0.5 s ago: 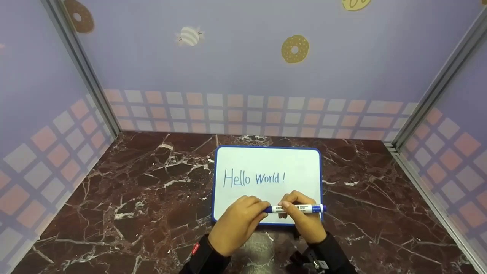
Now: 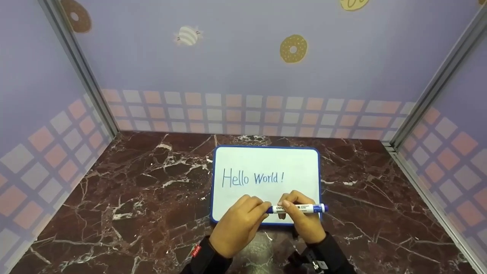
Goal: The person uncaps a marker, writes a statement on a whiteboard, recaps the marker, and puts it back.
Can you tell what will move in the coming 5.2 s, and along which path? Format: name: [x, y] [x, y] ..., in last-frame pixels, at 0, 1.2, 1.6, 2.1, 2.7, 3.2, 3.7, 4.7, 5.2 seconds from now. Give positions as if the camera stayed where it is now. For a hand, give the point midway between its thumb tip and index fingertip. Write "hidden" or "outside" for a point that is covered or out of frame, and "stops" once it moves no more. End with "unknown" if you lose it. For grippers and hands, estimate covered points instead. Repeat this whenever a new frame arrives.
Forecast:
blue and white whiteboard marker: [294, 209] [288, 207] [288, 208] [284, 207] [280, 207] [279, 207] [306, 196] [351, 182] [347, 189]
left hand: [267, 207] [264, 207] [263, 207] [258, 203] [255, 202] [252, 201] [218, 190] [195, 197] [190, 199]
right hand: [280, 203] [276, 201] [275, 201] [277, 202] [280, 203] [282, 203] [308, 194] [352, 182] [349, 188]

